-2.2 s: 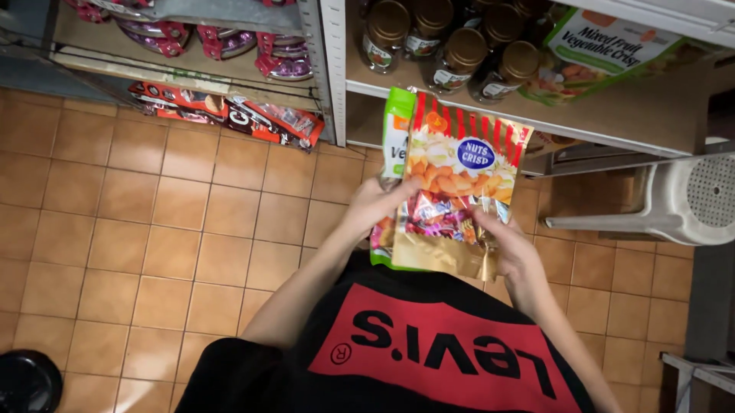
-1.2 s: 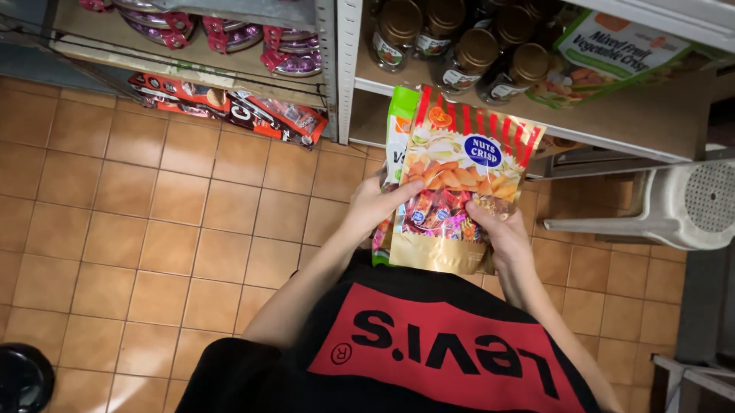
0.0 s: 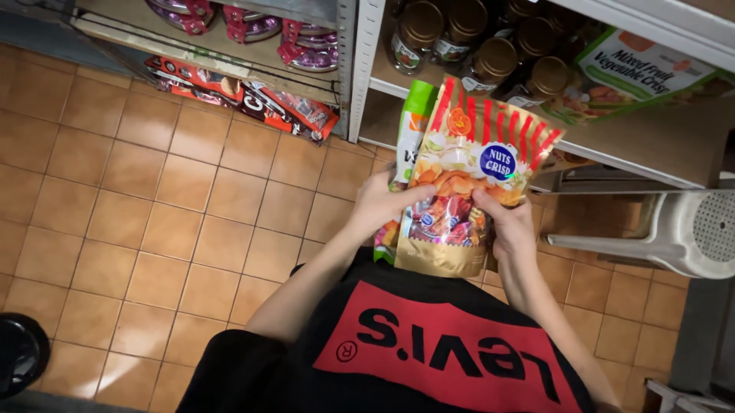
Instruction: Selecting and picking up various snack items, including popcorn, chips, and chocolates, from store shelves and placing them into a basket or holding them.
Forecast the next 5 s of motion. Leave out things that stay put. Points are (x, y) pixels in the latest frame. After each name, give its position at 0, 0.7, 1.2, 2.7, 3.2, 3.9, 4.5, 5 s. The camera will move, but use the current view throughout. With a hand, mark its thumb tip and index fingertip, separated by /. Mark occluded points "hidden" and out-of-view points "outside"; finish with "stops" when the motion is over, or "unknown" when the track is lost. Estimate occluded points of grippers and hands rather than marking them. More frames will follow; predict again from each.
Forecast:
gold Nuts Crisp bag bunched with green vegetable crisp bag: (465, 180) (464, 183) (468, 187) (466, 181) (485, 136) (468, 99) (457, 95) (437, 97)
left hand: (430, 192)/(422, 174) (422, 181)/(418, 168) (443, 188)/(428, 171) (432, 175)/(432, 165) (445, 146)/(442, 128) (418, 113)/(420, 100) (412, 112)/(412, 109) (418, 105)/(415, 87)
right hand: (475, 194)/(484, 175) (505, 180)/(504, 173) (481, 191)/(489, 170) (506, 177)/(499, 165) (584, 103)/(599, 78) outside outside (579, 81)/(599, 41)

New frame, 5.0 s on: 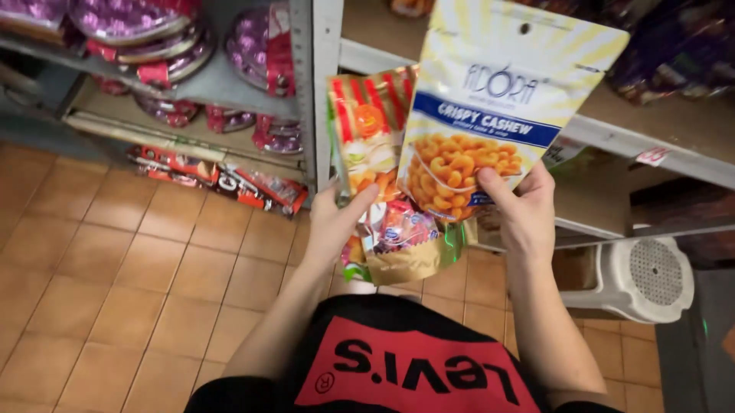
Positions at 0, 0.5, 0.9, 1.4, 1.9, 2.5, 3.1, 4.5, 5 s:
gold Nuts Crisp bag bunched with green vegetable crisp bag: (385, 184) (381, 214) (382, 217) (381, 217) (377, 215) (375, 211) (367, 222) (397, 209) (428, 209)
Adora Crispy Cashew pouch: (494, 112) (450, 155) (453, 162) (452, 166) (445, 168) (426, 193) (436, 201) (483, 208) (398, 213)
left hand: (369, 189)/(369, 177) (380, 216)/(375, 206) (383, 221)/(375, 207) (382, 223)/(374, 207) (371, 215)/(365, 207) (375, 230)/(367, 210) (374, 221)/(364, 212) (372, 223)/(367, 211) (391, 214)/(386, 206)
right hand: (481, 172)/(492, 145) (434, 225)/(471, 168) (447, 220)/(460, 190) (439, 227)/(454, 190) (478, 206)/(476, 188) (440, 228)/(439, 204) (464, 233)/(466, 207) (497, 204)/(467, 200) (431, 233)/(439, 193)

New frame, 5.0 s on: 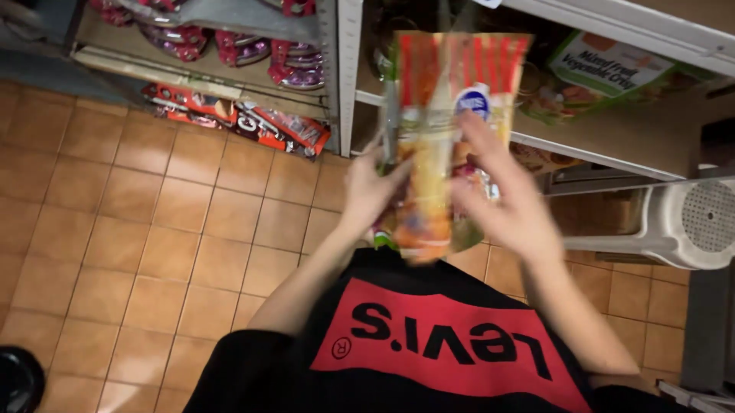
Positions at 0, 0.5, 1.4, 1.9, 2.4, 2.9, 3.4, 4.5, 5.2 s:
gold Nuts Crisp bag bunched with green vegetable crisp bag: (459, 140) (506, 114) (419, 29) (456, 63) (454, 69) (418, 143) (446, 78) (407, 147) (429, 137)
Adora Crispy Cashew pouch: (431, 143) (415, 134) (463, 141) (461, 184) (466, 186) (559, 121) (429, 189) (490, 145) (555, 125)
left hand: (415, 147)/(408, 137) (394, 156)/(393, 148) (387, 150)/(382, 139) (403, 168)/(391, 147) (403, 170)/(394, 148) (396, 155)/(392, 145) (386, 164)/(382, 147) (391, 156)/(391, 140) (333, 127)/(355, 126)
right hand: (464, 169)/(475, 119) (428, 183)/(460, 122) (465, 176)/(476, 146) (491, 164)/(485, 142) (490, 164)/(479, 146) (626, 141)/(602, 120) (458, 178)/(480, 121) (520, 155)/(514, 138) (560, 143)/(547, 130)

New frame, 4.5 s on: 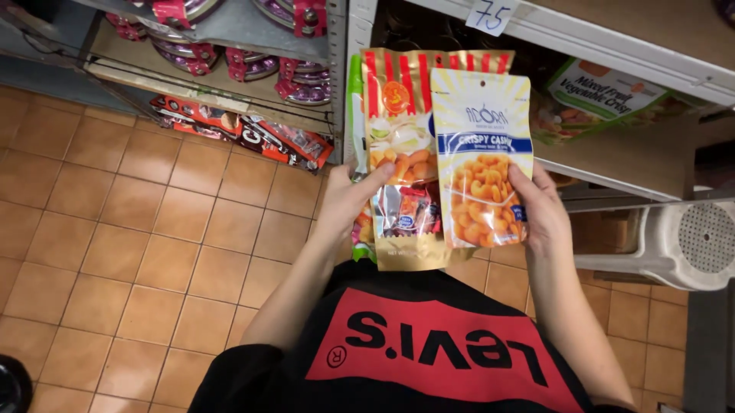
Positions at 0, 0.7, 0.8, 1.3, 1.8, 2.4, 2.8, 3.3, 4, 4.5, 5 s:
gold Nuts Crisp bag bunched with green vegetable crisp bag: (404, 158) (426, 149) (435, 139) (423, 150) (423, 126) (418, 126) (412, 119) (417, 126) (492, 157) (432, 123) (413, 131)
Adora Crispy Cashew pouch: (482, 157) (543, 139) (560, 133) (519, 126) outside outside outside outside outside outside hidden
clear candy jar with purple lid: hidden hidden hidden outside outside outside outside outside outside (650, 73) (486, 137)
left hand: (389, 166)/(389, 152) (334, 138)/(356, 138) (333, 138)/(353, 133) (406, 156)/(404, 144) (389, 140)/(390, 125) (385, 145)/(385, 134) (377, 144)/(381, 139) (381, 141)/(385, 128) (452, 162)/(452, 151) (409, 152)/(404, 137) (402, 163)/(395, 154)
right hand: (514, 168)/(508, 152) (552, 157)/(539, 144) (572, 158)/(557, 145) (532, 143)/(516, 136) (690, 21)/outside outside outside outside outside (683, 76)/(654, 50) (518, 126)/(491, 115)

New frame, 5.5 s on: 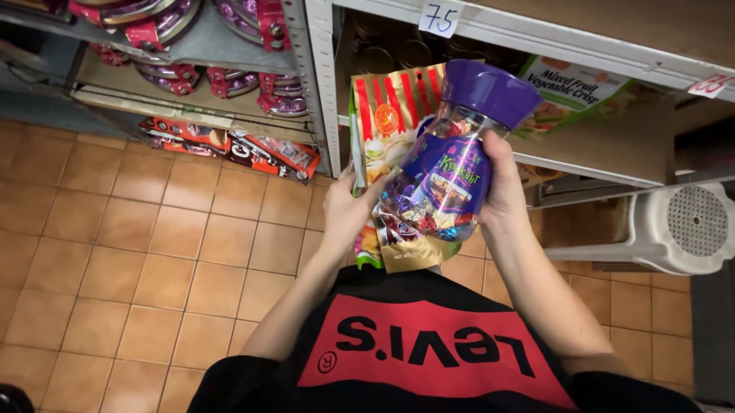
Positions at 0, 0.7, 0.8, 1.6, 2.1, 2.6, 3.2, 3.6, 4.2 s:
gold Nuts Crisp bag bunched with green vegetable crisp bag: (393, 149) (397, 163) (396, 159) (396, 166) (387, 164) (388, 150) (391, 162) stops
clear candy jar with purple lid: (457, 155) (476, 159) (479, 159) (489, 140) (479, 149) (447, 184) (473, 165) (478, 167) (483, 172)
right hand: (492, 133)/(462, 124) (509, 140)/(480, 132) (514, 141)/(483, 131) (561, 126)/(510, 110) (477, 192)/(496, 144) (434, 207)/(460, 179) (501, 145)/(476, 133) (501, 148)/(479, 136) (504, 152)/(481, 139)

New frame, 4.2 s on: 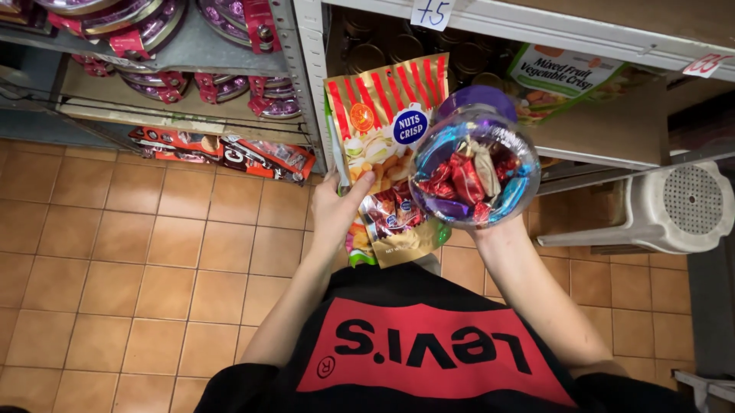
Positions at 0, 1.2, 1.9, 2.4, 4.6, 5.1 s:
gold Nuts Crisp bag bunched with green vegetable crisp bag: (386, 161) (495, 118) (543, 87) (354, 127) (286, 138) (267, 146)
clear candy jar with purple lid: (475, 163) outside outside stops
left hand: (370, 176)/(365, 167) (442, 125)/(429, 109) (470, 109)/(446, 101) (314, 142)/(322, 147) (214, 173)/(218, 148) (211, 186)/(214, 158)
right hand: (497, 141)/(474, 129) outside outside (425, 110)/(413, 92) (343, 138)/(343, 119) (324, 138)/(323, 123)

